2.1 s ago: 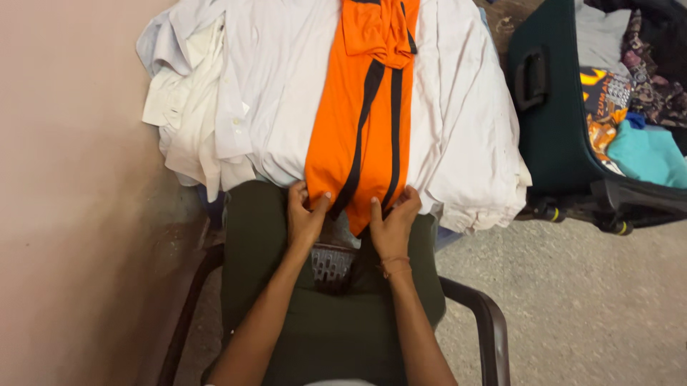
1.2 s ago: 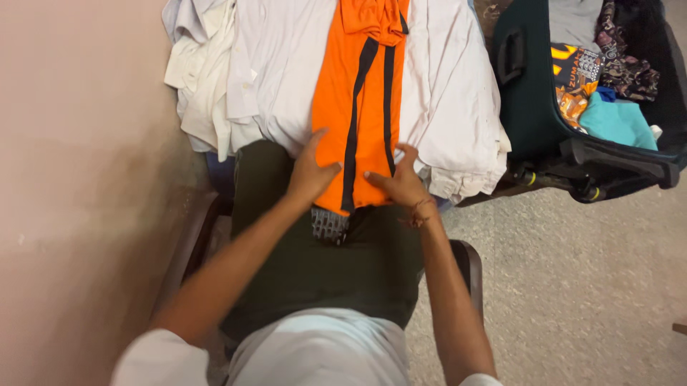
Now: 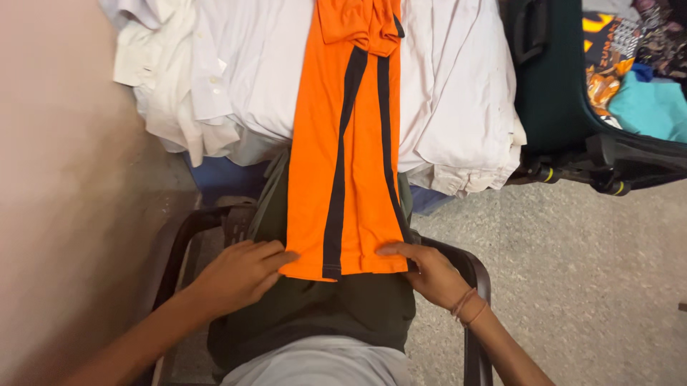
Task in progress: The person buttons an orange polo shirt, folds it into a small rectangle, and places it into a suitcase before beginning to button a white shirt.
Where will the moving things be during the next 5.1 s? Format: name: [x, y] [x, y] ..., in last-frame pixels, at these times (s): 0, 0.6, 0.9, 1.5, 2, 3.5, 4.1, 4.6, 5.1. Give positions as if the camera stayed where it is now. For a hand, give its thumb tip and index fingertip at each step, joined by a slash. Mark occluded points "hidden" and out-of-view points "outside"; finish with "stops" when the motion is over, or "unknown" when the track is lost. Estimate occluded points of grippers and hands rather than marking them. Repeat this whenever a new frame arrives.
orange polo shirt with black stripes: [348, 107] [346, 99] [347, 91] [345, 88] [346, 76] [348, 67] [351, 79] [352, 128] [356, 89]
left hand: [276, 277]/[293, 258] [289, 208]/[296, 196] [297, 99]/[302, 100] [298, 79]/[299, 84] [303, 92]/[303, 66] [282, 162]/[292, 152] [284, 180]/[293, 172] [290, 237]/[300, 232] [300, 62]/[306, 63]
right hand: [404, 276]/[380, 251] [394, 237]/[383, 221] [394, 109]/[388, 118] [392, 104]/[398, 111] [338, 127]/[331, 92] [392, 174]/[378, 155] [407, 194]/[393, 178] [419, 245]/[408, 231] [416, 81]/[407, 75]

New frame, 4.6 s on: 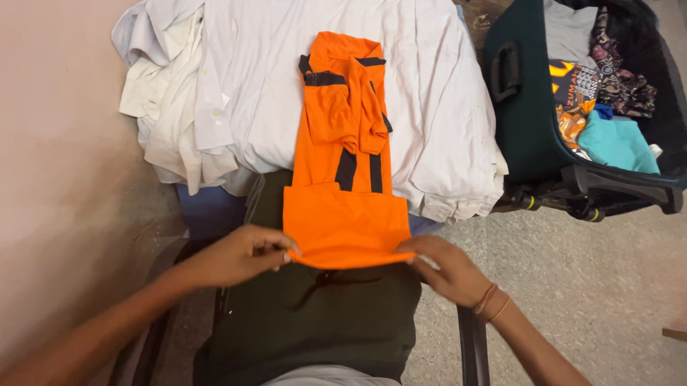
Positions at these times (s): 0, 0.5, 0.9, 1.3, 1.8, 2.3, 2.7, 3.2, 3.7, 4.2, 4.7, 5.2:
orange polo shirt with black stripes: [345, 152] [347, 116] [341, 109] [339, 111] [339, 111] [350, 114] [353, 138] [358, 139] [345, 120] [345, 116] [345, 116] [354, 92]
left hand: [289, 260]/[298, 254] [295, 94]/[300, 94] [297, 92]/[295, 68] [329, 146]/[335, 103] [281, 180]/[316, 156] [312, 176]/[334, 166] [307, 202]/[324, 186] [310, 126]/[320, 116] [308, 82]/[314, 67] [328, 133]/[336, 113] [315, 117]/[330, 108] [265, 90]/[280, 80]
right hand: [413, 263]/[401, 250] [403, 109]/[394, 104] [391, 98]/[393, 82] [344, 128]/[339, 98] [371, 191]/[377, 149] [396, 186]/[387, 158] [412, 203]/[398, 188] [415, 138]/[407, 135] [390, 87]/[392, 76] [338, 134]/[335, 104] [332, 166]/[337, 118] [366, 100]/[376, 81]

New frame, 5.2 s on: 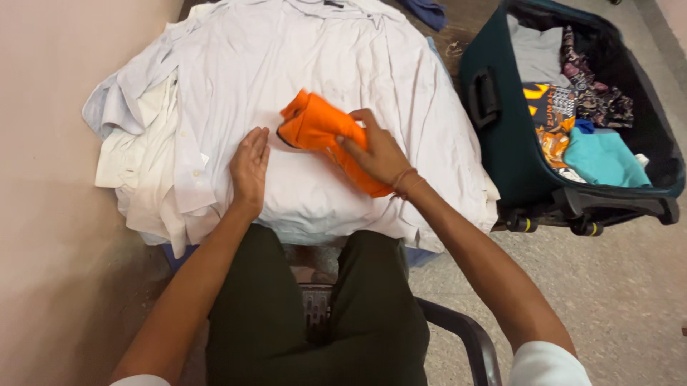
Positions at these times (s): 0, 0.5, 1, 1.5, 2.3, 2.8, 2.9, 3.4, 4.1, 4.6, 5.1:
orange polo shirt with black stripes: [331, 134] [459, 146] outside [586, 68] [580, 77] [591, 61] stops
white button-up shirt: [317, 113] [317, 113] [317, 113] [317, 113] [317, 113] [317, 113] [317, 113] [329, 110] [318, 118] [333, 125] [333, 116]
left hand: [245, 142]/[259, 129] [335, 152]/[327, 134] [347, 132]/[342, 119] [349, 131]/[344, 116] [352, 129]/[346, 113] [352, 142]/[350, 133] [350, 157]/[349, 143] [189, 163]/[166, 145] [194, 166]/[172, 155] [293, 176]/[295, 169] [324, 237]/[321, 207]
right hand: [343, 141]/[351, 120] [496, 127]/[470, 122] outside [554, 78]/[571, 52] [570, 84]/[577, 83] [545, 146]/[558, 133] [489, 185]/[500, 165] [477, 195]/[492, 192] [376, 201]/[369, 192] [374, 214]/[372, 206] [376, 221]/[375, 210]

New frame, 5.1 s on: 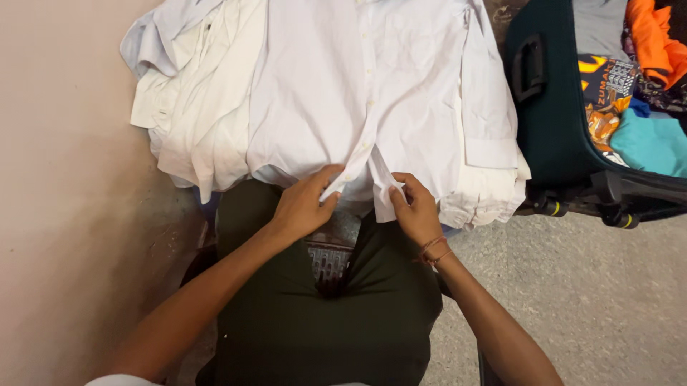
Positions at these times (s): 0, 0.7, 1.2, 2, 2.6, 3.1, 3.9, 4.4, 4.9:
white button-up shirt: [363, 80] [356, 85] [357, 84] [360, 92] [359, 89] [356, 89] [354, 90] [351, 92] [352, 103]
left hand: [338, 197]/[339, 168] [352, 175]/[351, 177] [343, 178]/[331, 175] [354, 160]/[348, 154] [352, 156]/[355, 157] [349, 163]/[352, 166] [351, 176]/[354, 177] [352, 178]/[354, 182] [369, 226]/[367, 223]
right hand: [392, 190]/[392, 180] [381, 199]/[379, 164] [397, 193]/[395, 166] [367, 163]/[370, 157] [359, 160]/[362, 153] [356, 169]/[357, 158] [352, 180]/[355, 169] [363, 183]/[360, 177] [358, 189]/[378, 169]

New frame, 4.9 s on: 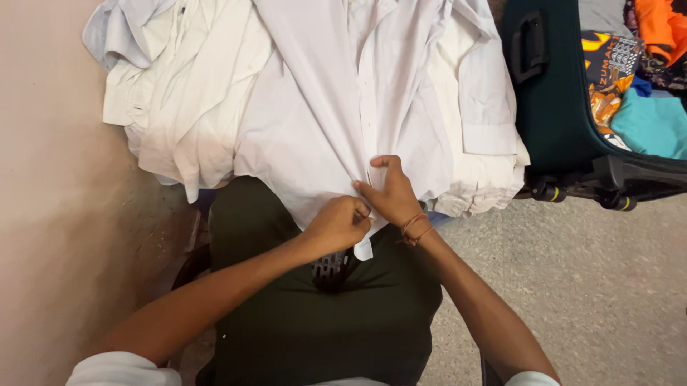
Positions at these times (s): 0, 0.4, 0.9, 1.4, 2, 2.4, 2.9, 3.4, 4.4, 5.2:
left hand: [368, 221]/[367, 218] [362, 170]/[355, 179] [349, 165]/[355, 174] [349, 162]/[349, 166] [352, 164]/[353, 165] [352, 166]/[352, 167] [353, 165]/[355, 172] [356, 171]/[354, 177] [366, 195]/[358, 198] [349, 165]/[351, 176]
right hand: [356, 183]/[377, 161] [349, 187]/[363, 161] [362, 171]/[362, 164] [370, 167]/[372, 162] [366, 167]/[361, 169] [364, 167]/[359, 169] [363, 174]/[360, 165] [358, 178]/[361, 165] [357, 172]/[365, 181] [333, 200]/[354, 205]

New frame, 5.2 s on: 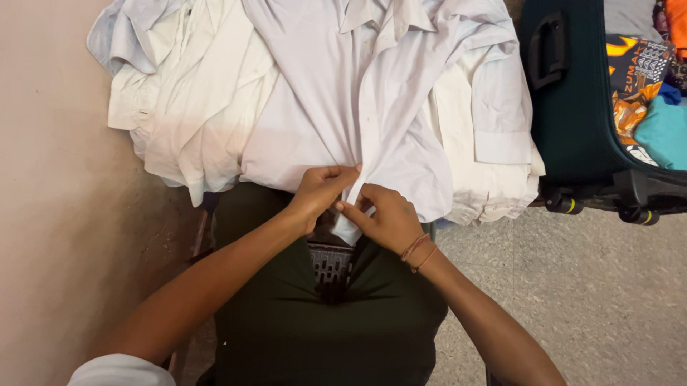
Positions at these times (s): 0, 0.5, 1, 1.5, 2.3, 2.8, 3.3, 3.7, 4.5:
right hand: [339, 208]/[361, 212] [354, 180]/[366, 164] [369, 171]/[364, 172] [368, 174]/[368, 174] [368, 176]/[364, 172] [364, 178]/[365, 172] [358, 180]/[365, 172] [357, 177]/[367, 172] [354, 186]/[364, 175]

